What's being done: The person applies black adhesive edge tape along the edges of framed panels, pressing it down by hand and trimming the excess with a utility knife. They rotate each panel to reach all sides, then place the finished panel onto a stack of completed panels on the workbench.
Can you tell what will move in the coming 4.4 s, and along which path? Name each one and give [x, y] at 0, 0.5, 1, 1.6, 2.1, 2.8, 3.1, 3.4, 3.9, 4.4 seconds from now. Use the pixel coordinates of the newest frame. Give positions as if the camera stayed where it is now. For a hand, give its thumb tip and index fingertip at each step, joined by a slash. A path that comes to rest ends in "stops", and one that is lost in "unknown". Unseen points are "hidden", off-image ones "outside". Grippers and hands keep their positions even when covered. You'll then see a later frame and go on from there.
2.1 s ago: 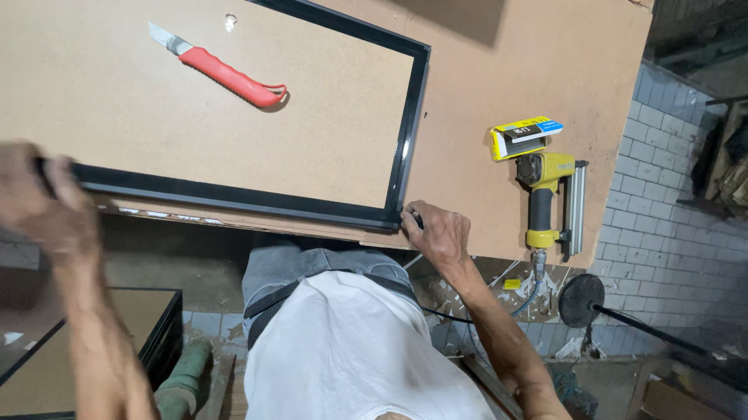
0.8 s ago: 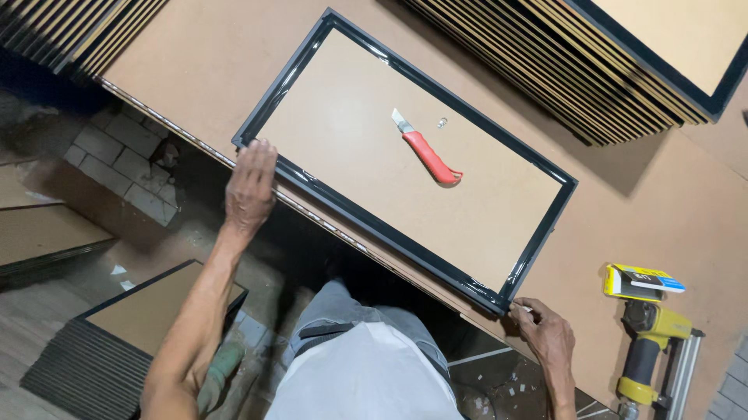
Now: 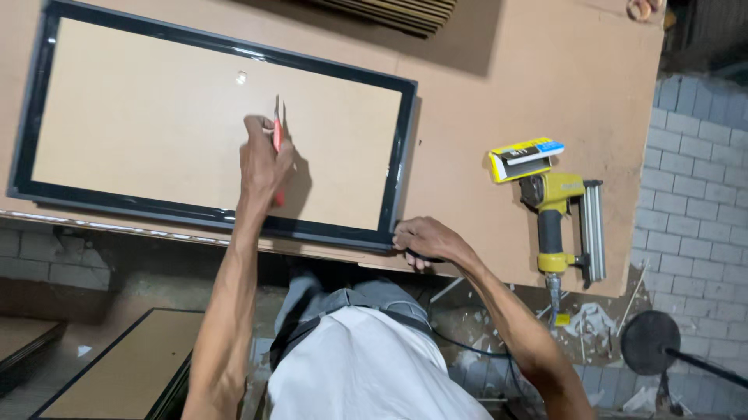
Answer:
red utility knife: [278, 146] hidden hidden [35, 149] [27, 137] outside outside outside [256, 183] [258, 184]
roll of black tape: [418, 251] [404, 252] [403, 252] [410, 223] [451, 209] outside outside outside [372, 129] [305, 137]
black-framed panel: [216, 126] [216, 126] [216, 126] [214, 131] [210, 127] outside outside outside stops
left hand: [287, 138]/[271, 123] [380, 290]/[374, 247] [375, 296]/[369, 248] [61, 149]/[63, 156] [66, 113]/[48, 133] outside outside outside [297, 202]/[281, 149] [280, 122]/[279, 117]
right hand: [399, 239]/[403, 250] [393, 241]/[396, 255] [393, 240]/[397, 251] [384, 239]/[411, 210] [429, 197]/[445, 197] outside [494, 6]/outside outside [360, 140]/[361, 126] [292, 146]/[285, 125]

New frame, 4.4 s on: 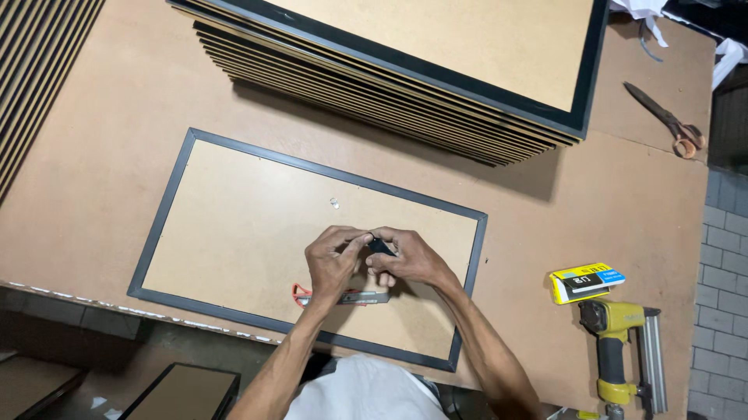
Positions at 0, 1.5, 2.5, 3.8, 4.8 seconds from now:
red utility knife: [341, 297] [341, 297] [341, 297] [341, 297] [450, 262]
roll of black tape: [382, 252] [450, 206] [503, 237] [504, 232] [484, 221]
left hand: [362, 237]/[360, 232] [198, 147]/[161, 136] unknown
right hand: [371, 261]/[364, 237] [446, 202]/[443, 177] [495, 236]/[501, 233] [495, 233]/[494, 234] [469, 215]/[472, 217]

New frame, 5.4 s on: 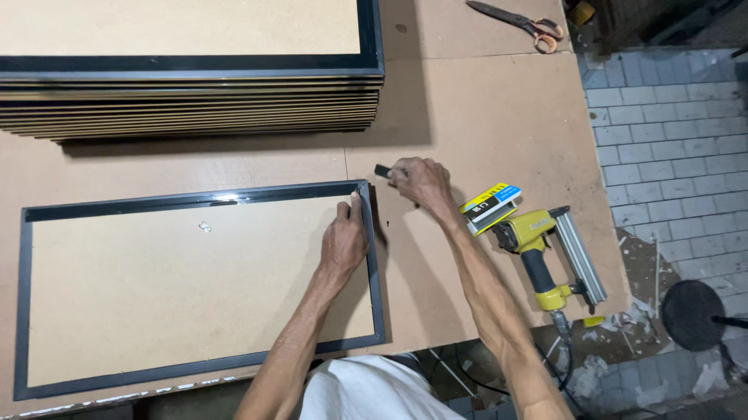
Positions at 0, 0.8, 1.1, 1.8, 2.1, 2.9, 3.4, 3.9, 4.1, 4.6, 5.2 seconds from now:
red utility knife: [354, 228] [274, 292] [274, 292] [274, 292] [274, 292] [274, 292] [274, 292] [331, 341] [339, 341] [360, 340] [308, 314]
roll of black tape: [403, 181] [367, 311] [374, 323] [370, 397] [373, 397] [380, 384] [381, 390] [378, 390] [373, 387] [372, 385] [398, 345]
left hand: [355, 235]/[349, 197] [362, 228]/[362, 226] [370, 193]/[364, 184] [365, 190]/[347, 182] [364, 194]/[346, 182] [384, 345]/[369, 278] [362, 258]/[350, 205] [311, 345]/[333, 317] [319, 359]/[364, 339] [344, 357]/[364, 331] [300, 339]/[307, 308]
right hand: [390, 176]/[390, 181] [364, 300]/[384, 270] [370, 313]/[390, 285] [363, 395]/[372, 376] [368, 391]/[375, 376] [374, 355]/[380, 353] [379, 362]/[374, 357] [376, 353]/[368, 358] [372, 352]/[365, 357] [372, 361]/[364, 362] [375, 356]/[400, 328]

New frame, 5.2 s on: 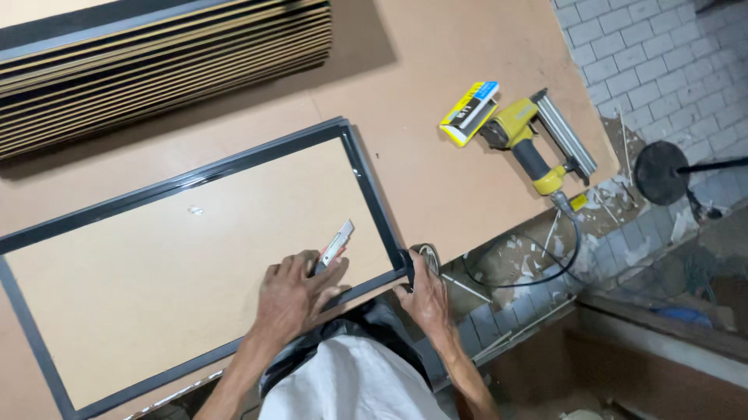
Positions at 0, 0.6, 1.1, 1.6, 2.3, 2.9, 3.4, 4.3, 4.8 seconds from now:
red utility knife: [327, 257] [315, 257] [315, 257] [315, 257] [315, 257] [315, 257] [315, 257] [315, 257] [330, 240]
roll of black tape: [416, 266] [435, 236] [308, 315] [184, 359] [140, 369] outside [194, 417] outside outside
left hand: [323, 290]/[320, 260] [70, 212]/[61, 224] [142, 262]/[126, 245] [162, 334]/[162, 327] [60, 241]/[41, 231] [91, 228]/[78, 216] [130, 293]/[83, 252] [140, 282]/[110, 236] [348, 259]/[357, 226]
right hand: [398, 283]/[414, 250] [424, 249]/[433, 219] [294, 321]/[307, 299] [161, 382]/[182, 339] [120, 373]/[162, 320] outside/[206, 412] [189, 405]/[207, 386] [167, 397]/[170, 392] [149, 387]/[147, 393]

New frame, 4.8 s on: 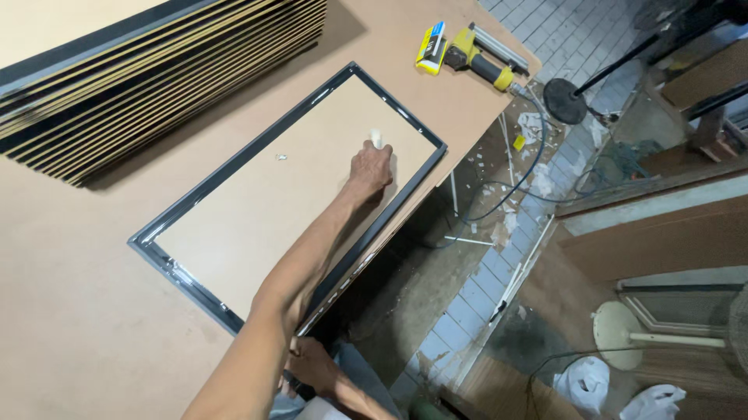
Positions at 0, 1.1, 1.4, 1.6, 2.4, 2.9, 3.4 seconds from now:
red utility knife: [376, 161] [231, 340] [234, 331] [244, 351] [246, 371] [313, 191] [314, 179]
roll of black tape: [297, 376] [309, 372] [330, 349] [422, 225] [446, 154] [396, 161] [373, 197]
black-framed panel: [298, 201] [298, 201] [298, 201] [292, 208] [294, 231] [299, 208] [299, 208]
left hand: [399, 162]/[395, 138] [258, 339]/[208, 316] [272, 335]/[219, 318] [286, 355]/[244, 349] [272, 376]/[236, 364] [328, 183]/[300, 184] [355, 209]/[348, 211]
right hand: [268, 351]/[267, 359] [287, 350]/[292, 355] [324, 333]/[326, 328] [412, 227]/[419, 207] [444, 169]/[443, 142] [398, 171]/[384, 159] [386, 208]/[353, 203]

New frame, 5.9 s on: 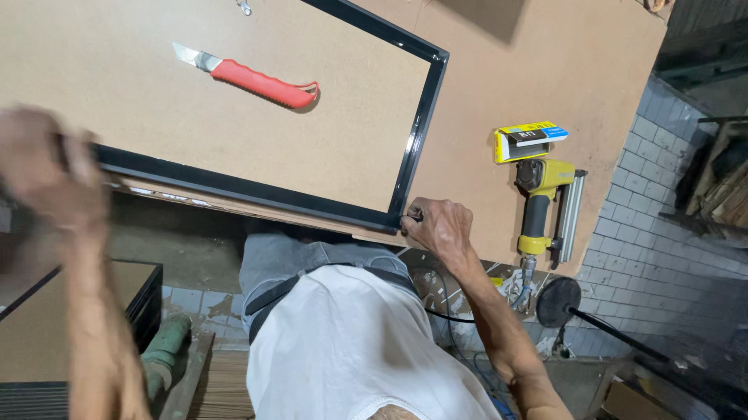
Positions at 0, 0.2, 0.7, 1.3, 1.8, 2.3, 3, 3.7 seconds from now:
red utility knife: [248, 79] [248, 79] [248, 79] [248, 79] [322, 170] hidden hidden outside
roll of black tape: [416, 215] [415, 220] [421, 212] [435, 217] [407, 223] [397, 226] [424, 217] [419, 192]
black-framed panel: [222, 99] [222, 99] [222, 99] [222, 99] [222, 99] [222, 99] [222, 99] [206, 74]
left hand: [85, 128]/[53, 96] [336, 232]/[333, 204] [307, 216]/[295, 183] [181, 91]/[167, 119] [312, 163]/[297, 130] [367, 276]/[371, 230] [365, 274]/[366, 230] outside
right hand: [407, 219]/[414, 214] [406, 221]/[413, 215] [406, 213]/[413, 207] [414, 211]/[415, 219] [388, 214]/[391, 226] [388, 220]/[386, 229] [414, 222]/[411, 213] [394, 191]/[422, 183]

